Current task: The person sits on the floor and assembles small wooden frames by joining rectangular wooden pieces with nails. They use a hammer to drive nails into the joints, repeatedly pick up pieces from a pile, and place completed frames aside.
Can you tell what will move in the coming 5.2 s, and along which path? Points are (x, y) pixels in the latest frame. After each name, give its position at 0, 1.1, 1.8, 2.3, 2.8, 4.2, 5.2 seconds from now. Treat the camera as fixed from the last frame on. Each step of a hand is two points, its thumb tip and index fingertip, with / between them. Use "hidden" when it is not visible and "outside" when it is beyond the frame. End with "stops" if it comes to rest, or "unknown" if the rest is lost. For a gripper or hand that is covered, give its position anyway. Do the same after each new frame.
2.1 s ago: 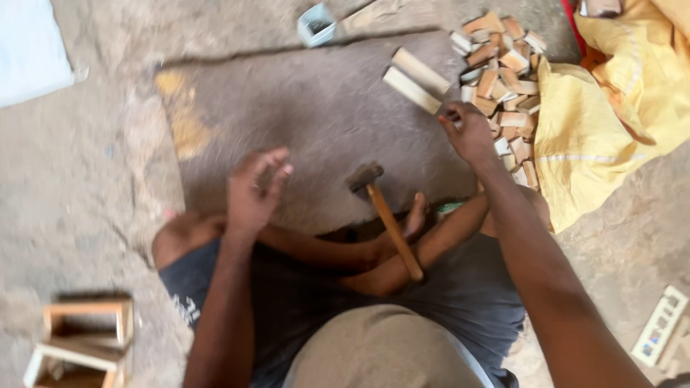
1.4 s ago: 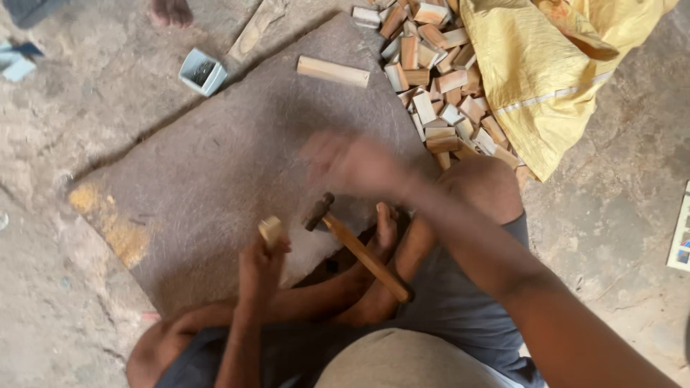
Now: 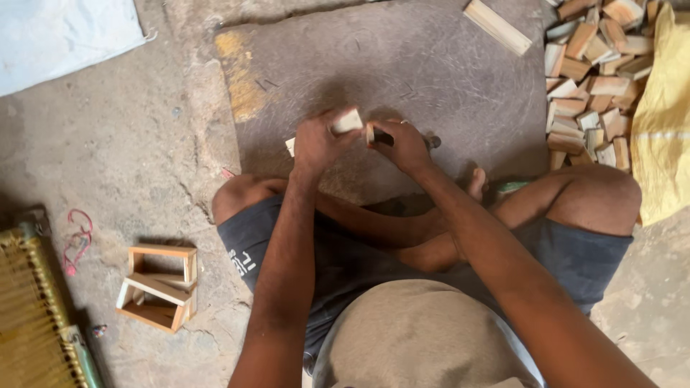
wooden-handled hammer: (433, 143) (432, 162) (426, 183) (426, 203) (426, 203) (426, 203) (391, 155)
long pale wooden slat: (329, 129) (341, 138) (334, 128) (353, 149) (326, 116) (341, 130) (337, 136)
short wooden block: (372, 135) hidden (312, 87) (328, 121) (337, 139) (298, 138) (292, 143)
short orange-brown wooden block: hidden hidden hidden (582, 103) (491, 126) (369, 131) hidden
left hand: (360, 132)/(352, 105) (368, 143)/(363, 122) (310, 102)/(311, 104) (328, 126)/(311, 106) (330, 109)/(331, 94) (366, 138)/(364, 113) (360, 149)/(349, 93)
right hand: (366, 145)/(362, 123) (439, 204)/(451, 192) (447, 210)/(453, 206) (589, 108)/(590, 104) (497, 131)/(480, 109) (363, 139)/(362, 120) (404, 185)/(412, 179)

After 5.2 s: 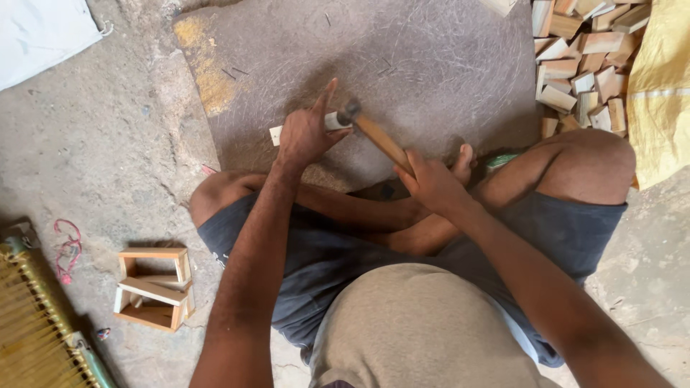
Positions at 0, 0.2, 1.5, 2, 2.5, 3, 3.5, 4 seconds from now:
wooden-handled hammer: (379, 140) (394, 147) (438, 211) (438, 211) (421, 161) (467, 144) (410, 126) (450, 121)
long pale wooden slat: (323, 124) (322, 117) (317, 144) (348, 123) hidden hidden hidden (328, 111)
long pale wooden slat: (499, 5) (499, 5) (378, 147) (327, 109) (350, 110) (351, 111) (342, 116) (328, 94)
left hand: (349, 135)/(331, 77) (348, 134)/(331, 75) (359, 168)/(352, 124) (355, 116)/(348, 85) (367, 124)/(363, 97) (364, 125)/(362, 98) (367, 125)/(358, 69) (295, 104)/(283, 87)
right hand: (395, 170)/(403, 162) (401, 174)/(410, 156) (386, 157)/(387, 128) (425, 162)/(431, 143) (403, 171)/(413, 165) (427, 163)/(431, 135) (415, 151)/(417, 136) (430, 140)/(443, 146)

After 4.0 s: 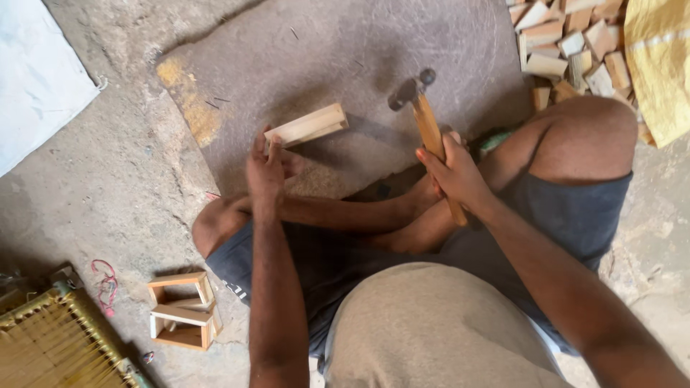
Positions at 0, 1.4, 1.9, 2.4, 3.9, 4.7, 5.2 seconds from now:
wooden-handled hammer: (430, 135) (387, 128) (387, 155) (420, 159) (401, 154) stops
long pale wooden slat: (315, 134) hidden (205, 177) (176, 270) hidden (184, 292) (184, 292)
long pale wooden slat: (305, 124) (322, 136) (146, 194) (168, 311) hidden (178, 323) (178, 323)
long orange-brown wooden slat: hidden hidden hidden hidden outside (317, 121) (296, 120)
left hand: (280, 133)/(268, 117) (344, 134)/(334, 103) (182, 177)/(168, 169) (178, 287)/(161, 296) (332, 123)/(330, 112) (307, 110)/(314, 101) (278, 90)/(300, 93)
right hand: (418, 151)/(432, 155) (397, 159)/(401, 149) (404, 176)/(407, 157) (428, 167)/(444, 165) outside (364, 144)/(358, 145) (620, 8)/outside

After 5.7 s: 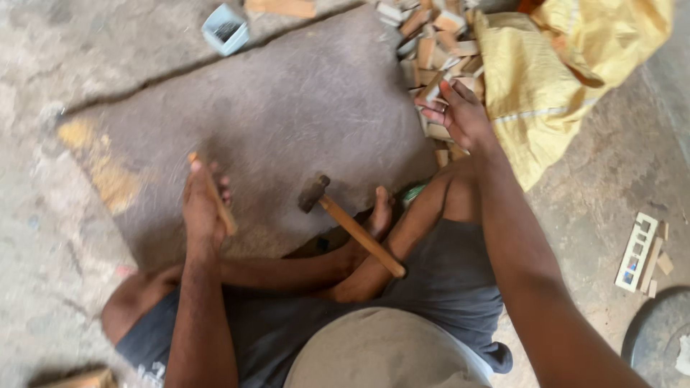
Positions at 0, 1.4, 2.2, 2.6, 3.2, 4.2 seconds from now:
wooden-handled hammer: (350, 226) (350, 226) (350, 226) (350, 226) (313, 202) (356, 222)
long orange-brown wooden slat: (213, 194) (211, 192) (239, 200) (238, 197) (235, 195) (245, 189)
short tan wooden block: (436, 88) (269, 201) (265, 190) hidden hidden (198, 167)
left hand: (194, 166)/(214, 164) (185, 167)/(191, 149) (267, 201)/(254, 177) (265, 197)/(253, 175) (263, 196)/(246, 175) (204, 180)/(198, 190)
right hand: (437, 85)/(432, 80) (272, 214)/(268, 196) (267, 200)/(256, 180) (304, 206)/(305, 172) (329, 223)/(327, 204) (369, 223)/(374, 209)

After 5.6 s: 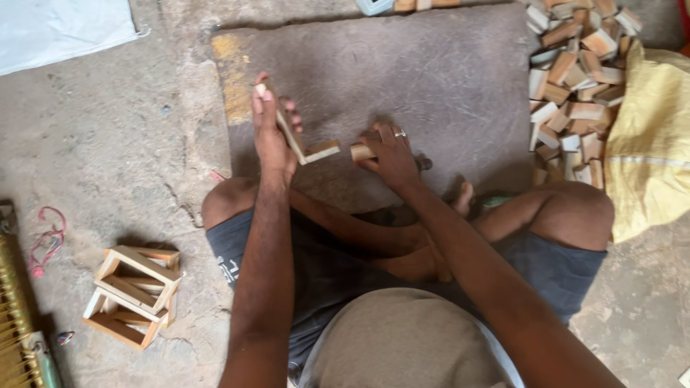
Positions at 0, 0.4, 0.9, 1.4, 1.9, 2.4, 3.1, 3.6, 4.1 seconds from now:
wooden-handled hammer: (429, 232) (429, 232) (429, 232) (431, 186) (419, 151) (425, 213) stops
long orange-brown wooden slat: (282, 127) (332, 135) (342, 144) (344, 145) (335, 143) (362, 169) (371, 188) (337, 160) (347, 152)
short tan wooden block: (321, 151) (293, 143) (310, 144) (310, 145) (299, 148) (330, 179) (340, 182) hidden hidden
short light wooden block: (362, 152) (365, 145) (365, 147) hidden hidden hidden (400, 189) (367, 158) (376, 155)
long cream wooden slat: hidden hidden hidden hidden hidden (473, 35) (473, 35) (473, 35) outside
left hand: (269, 94)/(267, 75) (360, 140)/(352, 118) (369, 152)/(368, 128) (371, 151)/(368, 129) (360, 154)/(340, 143) (393, 180)/(382, 165) (326, 176)/(320, 165) (321, 137)/(316, 130) (334, 134)/(328, 127)
right hand: (361, 162)/(361, 141) (368, 157)/(368, 134) (371, 154)/(370, 129) (432, 204)/(440, 205) (425, 186)/(431, 177) (381, 160)/(387, 150) (385, 162)/(390, 149) (418, 120)/(427, 105) outside

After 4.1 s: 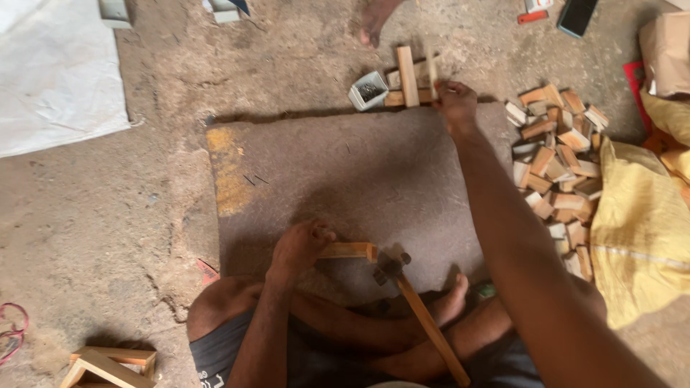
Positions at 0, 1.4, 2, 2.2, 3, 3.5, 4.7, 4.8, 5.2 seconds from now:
wooden-handled hammer: (420, 313) (415, 299) (457, 296) (477, 382) (437, 275) (415, 278) (438, 256) (436, 282) (416, 277)
long orange-brown wooden slat: (343, 251) hidden hidden hidden hidden hidden (374, 263) (315, 265) outside
long cream wooden slat: (432, 73) (407, 276) (403, 277) (400, 281) (386, 274) (414, 270) (404, 264) (295, 270) outside
left hand: (331, 234)/(324, 225) (378, 265)/(380, 242) (377, 265)/(379, 241) (375, 267)/(378, 219) (328, 258)/(316, 233) (371, 262)/(371, 241) (337, 254)/(350, 225) (273, 249)/(262, 236) outside
right hand: (437, 89)/(438, 86) (410, 307)/(412, 301) (451, 327)/(458, 315) (429, 321)/(431, 311) (429, 297)/(435, 294) (415, 302)/(411, 301) (435, 295)/(434, 282) (433, 307)/(436, 294) (410, 294)/(424, 276)

